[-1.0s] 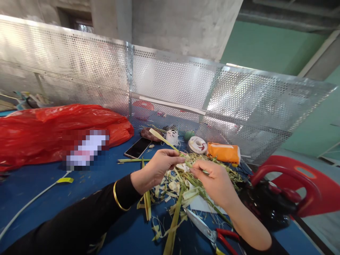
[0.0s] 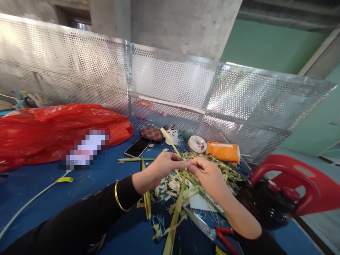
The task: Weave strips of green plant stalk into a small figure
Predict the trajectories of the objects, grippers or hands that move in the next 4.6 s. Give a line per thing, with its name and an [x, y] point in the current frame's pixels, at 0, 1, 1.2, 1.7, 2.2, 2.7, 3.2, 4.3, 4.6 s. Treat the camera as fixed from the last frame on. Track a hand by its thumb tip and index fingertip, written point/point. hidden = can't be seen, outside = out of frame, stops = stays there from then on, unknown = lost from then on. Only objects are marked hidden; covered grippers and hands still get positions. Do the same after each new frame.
partly woven green plant strip: [185, 164] [189, 166] [190, 167] [189, 166] [185, 161] [184, 161] [185, 157] stops
left hand: [192, 165]/[186, 167] [198, 176]/[196, 183] [197, 181]/[191, 187] [195, 169]/[190, 179] [190, 160]/[186, 165] [189, 161]/[186, 162] [185, 151]/[188, 157] [192, 160]/[191, 155] [193, 161]/[188, 154]
right hand: [189, 165]/[191, 173] [186, 166]/[190, 170] [188, 165]/[194, 171] [192, 160]/[192, 160] [184, 165]/[189, 168] [187, 167]/[190, 178] [197, 157]/[196, 155] [183, 168]/[183, 173] [186, 169]/[187, 178]

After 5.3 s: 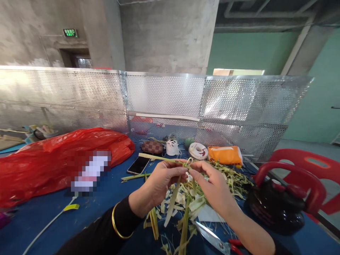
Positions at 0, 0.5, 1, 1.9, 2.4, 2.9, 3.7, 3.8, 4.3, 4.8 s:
partly woven green plant strip: [185, 166] [187, 169] [187, 169] [186, 171] [186, 167] [188, 174] [187, 179] [189, 176] stops
left hand: [189, 170]/[190, 164] [190, 170]/[188, 169] [188, 168]/[186, 167] [187, 168]/[184, 169] [186, 164]/[189, 170] [196, 178]/[192, 177] [198, 182]/[199, 188] [194, 175]/[196, 181] [193, 191]/[195, 192] [199, 194]/[198, 202]
right hand: [191, 170]/[191, 172] [192, 176]/[196, 188] [193, 176]/[195, 189] [190, 173]/[190, 178] [193, 170]/[190, 170] [198, 167]/[197, 172] [193, 172]/[188, 173] [196, 170]/[191, 170] [188, 177]/[185, 175] [188, 177]/[189, 180]

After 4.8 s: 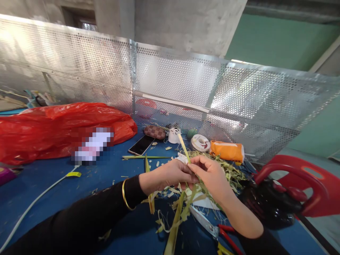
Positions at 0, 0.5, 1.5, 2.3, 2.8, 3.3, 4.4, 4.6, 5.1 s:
partly woven green plant strip: [190, 163] [202, 160] [195, 163] [193, 170] [182, 159] [188, 163] [191, 159] [189, 159] [184, 157]
left hand: [199, 181]/[197, 188] [199, 162]/[190, 175] [197, 170]/[198, 171] [192, 176]/[193, 178] [183, 156]/[187, 156] [193, 164]/[191, 165] [189, 163]/[193, 161] [186, 158]/[192, 158] [182, 154]/[186, 153]
right hand: [190, 164]/[190, 167] [204, 152]/[204, 155] [196, 157]/[200, 164] [195, 167]/[188, 168] [181, 180]/[176, 176] [176, 179]/[173, 179] [191, 159]/[193, 165] [189, 160]/[195, 168] [191, 170]/[184, 166]

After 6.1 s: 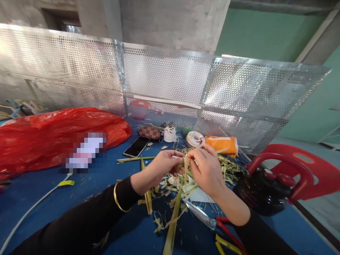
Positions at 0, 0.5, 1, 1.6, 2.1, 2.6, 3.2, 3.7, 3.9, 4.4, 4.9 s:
partly woven green plant strip: [186, 160] [188, 158] [190, 157] [182, 154] [185, 154] [185, 154] [186, 154] [185, 151] [186, 153] [187, 161] [197, 174]
left hand: [185, 160]/[186, 160] [192, 165]/[190, 162] [189, 162]/[188, 164] [181, 154]/[181, 157] [183, 155]/[184, 158] [184, 158]/[185, 159] [185, 158]/[186, 159] [183, 154]/[182, 156] [186, 159]/[187, 162] [189, 174]/[193, 176] [194, 191]/[196, 195]
right hand: [193, 159]/[188, 161] [190, 157]/[191, 161] [192, 153]/[193, 164] [190, 165]/[183, 161] [191, 157]/[194, 171] [189, 166]/[197, 180] [189, 159]/[197, 175] [193, 153]/[192, 155] [191, 157]/[190, 159] [188, 162]/[191, 168] [196, 149]/[198, 158]

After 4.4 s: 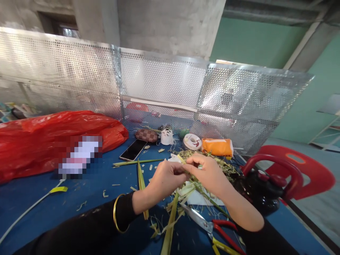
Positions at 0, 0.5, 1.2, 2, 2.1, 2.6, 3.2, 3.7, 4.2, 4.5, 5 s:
partly woven green plant strip: [183, 164] [193, 177] [188, 169] [184, 162] [185, 163] [187, 166] [180, 161] [181, 160] [181, 170] [184, 172] [183, 167]
left hand: [185, 177]/[190, 179] [191, 194]/[193, 198] [194, 176]/[191, 179] [192, 169]/[188, 174] [192, 169]/[187, 174] [191, 174]/[187, 177] [184, 161]/[180, 167] [185, 161]/[182, 167] [197, 183]/[194, 189] [195, 187]/[191, 193] [190, 166]/[189, 177]
right hand: [184, 165]/[187, 171] [193, 152]/[195, 161] [195, 149]/[196, 149] [185, 157]/[188, 164] [187, 155]/[190, 163] [190, 155]/[192, 164] [185, 165]/[187, 168] [191, 158]/[189, 161] [181, 169]/[184, 171] [180, 165]/[184, 170] [186, 161]/[185, 165]

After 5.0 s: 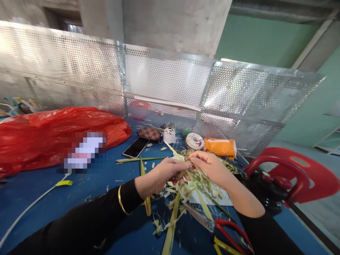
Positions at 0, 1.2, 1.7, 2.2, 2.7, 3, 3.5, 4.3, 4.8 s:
partly woven green plant strip: [186, 165] [175, 150] [174, 152] [171, 157] [168, 217] [170, 219] [173, 219] [178, 228] [179, 239]
left hand: [194, 165]/[192, 175] [182, 152]/[182, 151] [179, 154]/[181, 151] [180, 159]/[180, 159] [174, 214]/[175, 206] [176, 221]/[175, 215] [176, 214]/[180, 223] [181, 227]/[181, 239] outside
right hand: [189, 159]/[188, 163] [182, 167]/[186, 176] [180, 170]/[182, 178] [173, 174]/[175, 182] [168, 230]/[167, 246] [168, 244]/outside [182, 232]/[181, 239] [194, 226]/[194, 208] [187, 226]/[188, 243]

